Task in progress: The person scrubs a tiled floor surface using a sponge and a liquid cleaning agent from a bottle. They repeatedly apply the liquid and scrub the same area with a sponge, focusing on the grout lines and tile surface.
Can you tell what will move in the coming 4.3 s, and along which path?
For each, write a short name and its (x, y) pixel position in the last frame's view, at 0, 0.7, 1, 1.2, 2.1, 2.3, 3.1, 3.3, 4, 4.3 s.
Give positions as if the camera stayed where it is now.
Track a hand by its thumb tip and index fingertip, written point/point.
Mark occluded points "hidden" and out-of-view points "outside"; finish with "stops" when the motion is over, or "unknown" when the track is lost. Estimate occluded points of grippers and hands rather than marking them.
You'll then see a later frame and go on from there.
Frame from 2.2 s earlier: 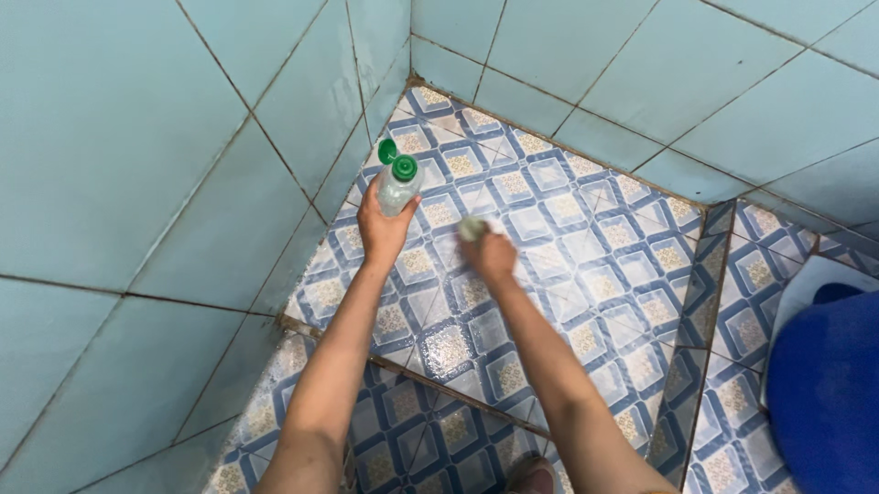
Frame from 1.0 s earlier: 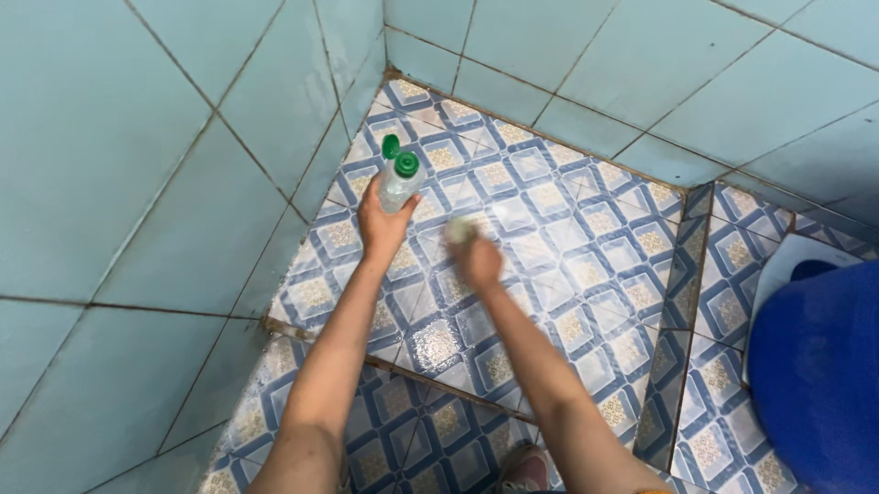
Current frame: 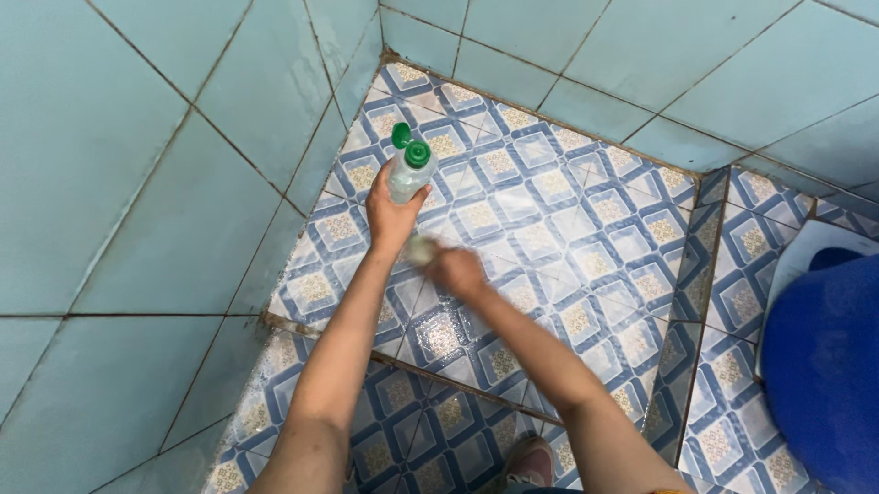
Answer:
clear plastic bottle with green flip cap: (409, 176) (405, 178) (394, 182) (405, 178) (411, 178) (407, 182) (456, 179) (465, 180) (509, 191) (517, 195)
pale green scrub brush with pink bristles: (422, 252) (423, 241) (547, 217) (494, 220) (423, 236) (507, 204) (611, 234) (595, 234) (584, 253) (585, 251)
left hand: (431, 189)/(396, 159) (427, 191)/(391, 161) (416, 193)/(382, 164) (427, 190)/(393, 161) (433, 190)/(397, 160) (430, 194)/(394, 165) (477, 193)/(450, 163) (486, 193)/(462, 165) (527, 205)/(508, 173) (534, 212)/(515, 179)
right hand: (421, 267)/(433, 242) (422, 256)/(436, 225) (527, 215)/(558, 213) (482, 227)/(508, 218) (431, 248)/(442, 223) (500, 216)/(511, 211) (604, 225)/(615, 236) (584, 225)/(605, 235) (579, 256)/(607, 254) (574, 258)/(597, 252)

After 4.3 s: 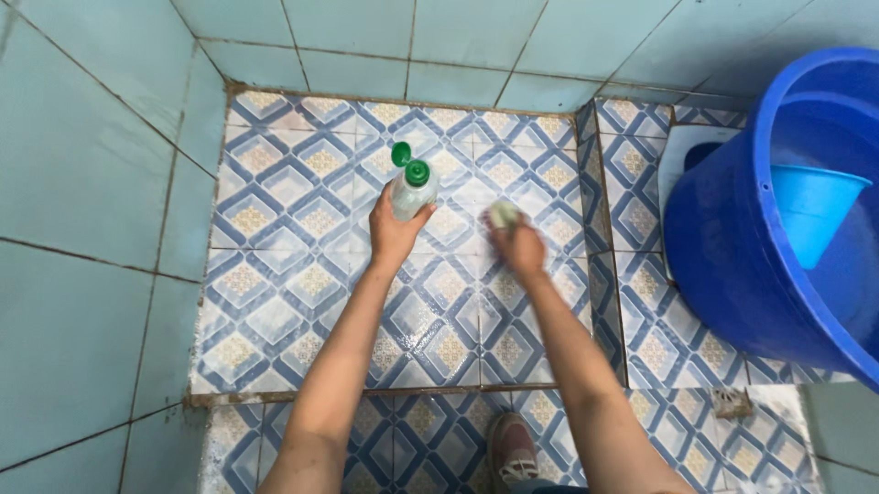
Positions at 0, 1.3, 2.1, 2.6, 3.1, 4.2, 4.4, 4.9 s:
clear plastic bottle with green flip cap: (409, 195) (333, 233) (248, 278) (203, 309) (177, 330) (172, 323) (168, 332) (187, 320)
pale green scrub brush with pink bristles: (503, 218) (397, 218) (339, 220) (264, 273) (300, 232) (241, 302) (288, 225) (259, 239)
left hand: (432, 206)/(402, 178) (360, 239)/(324, 216) (281, 278)/(232, 264) (237, 303)/(182, 295) (212, 323)/(151, 321) (205, 316)/(135, 312) (199, 325)/(131, 322) (218, 314)/(156, 310)
right hand: (494, 229)/(515, 214) (395, 228)/(414, 205) (338, 231)/(351, 209) (275, 285)/(270, 250) (297, 251)/(310, 228) (253, 325)/(255, 317) (280, 247)/(295, 226) (265, 251)/(271, 227)

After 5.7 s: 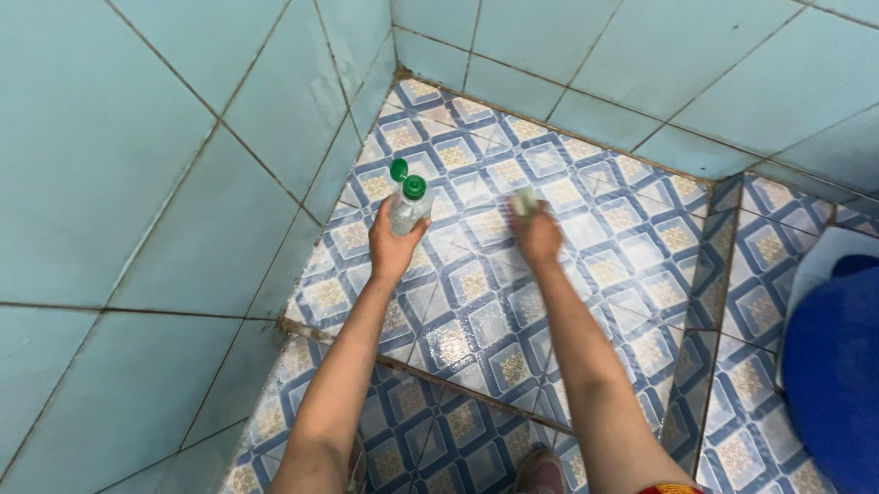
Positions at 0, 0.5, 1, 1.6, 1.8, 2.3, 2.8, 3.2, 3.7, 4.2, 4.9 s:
clear plastic bottle with green flip cap: (408, 210) (433, 205) (430, 209) (435, 206) (437, 200) (425, 197) (435, 197) (425, 190) (420, 188) (410, 189) (412, 189)
pale green scrub brush with pink bristles: (522, 207) (483, 219) (508, 218) (519, 224) (460, 233) (508, 226) (575, 230) (435, 282) (435, 284) (451, 313) (425, 289)
left hand: (428, 222)/(397, 193) (454, 220)/(424, 194) (454, 226)/(423, 199) (455, 220)/(425, 193) (455, 215)/(424, 186) (451, 214)/(407, 175) (459, 214)/(418, 173) (449, 206)/(410, 174) (444, 204)/(407, 175) (434, 203)/(400, 177) (433, 204)/(399, 178)
right hand: (508, 211)/(534, 209) (481, 230)/(501, 214) (499, 225)/(527, 216) (504, 223)/(533, 221) (459, 242)/(482, 221) (496, 231)/(525, 221) (556, 231)/(587, 226) (449, 288)/(451, 263) (445, 296)/(447, 263) (459, 323)/(444, 293) (427, 306)/(431, 276)

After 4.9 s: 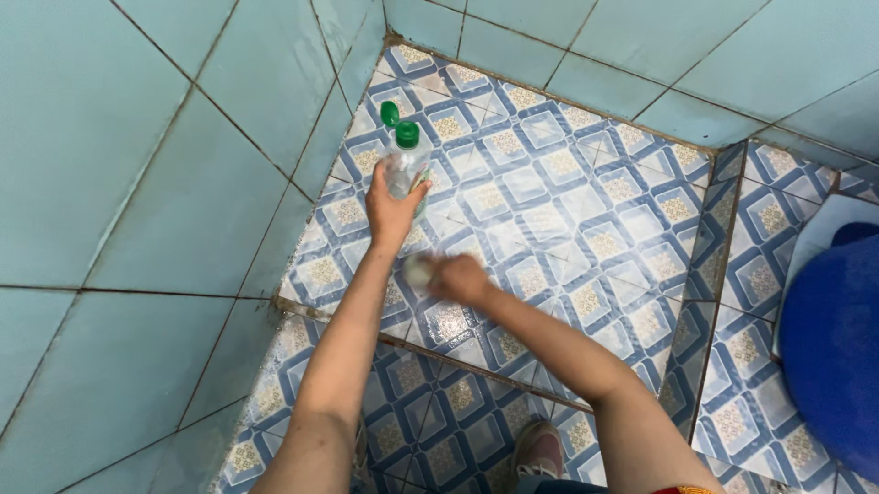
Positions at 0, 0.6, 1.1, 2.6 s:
pale green scrub brush with pink bristles: (420, 272) (431, 250) (427, 246) (517, 199)
left hand: (428, 185)/(394, 157) (435, 186)/(399, 157) (445, 180)/(408, 151) (425, 198)/(388, 169)
right hand: (422, 289)/(426, 259) (437, 272)/(440, 258) (427, 262)/(433, 249) (500, 202)/(529, 194)

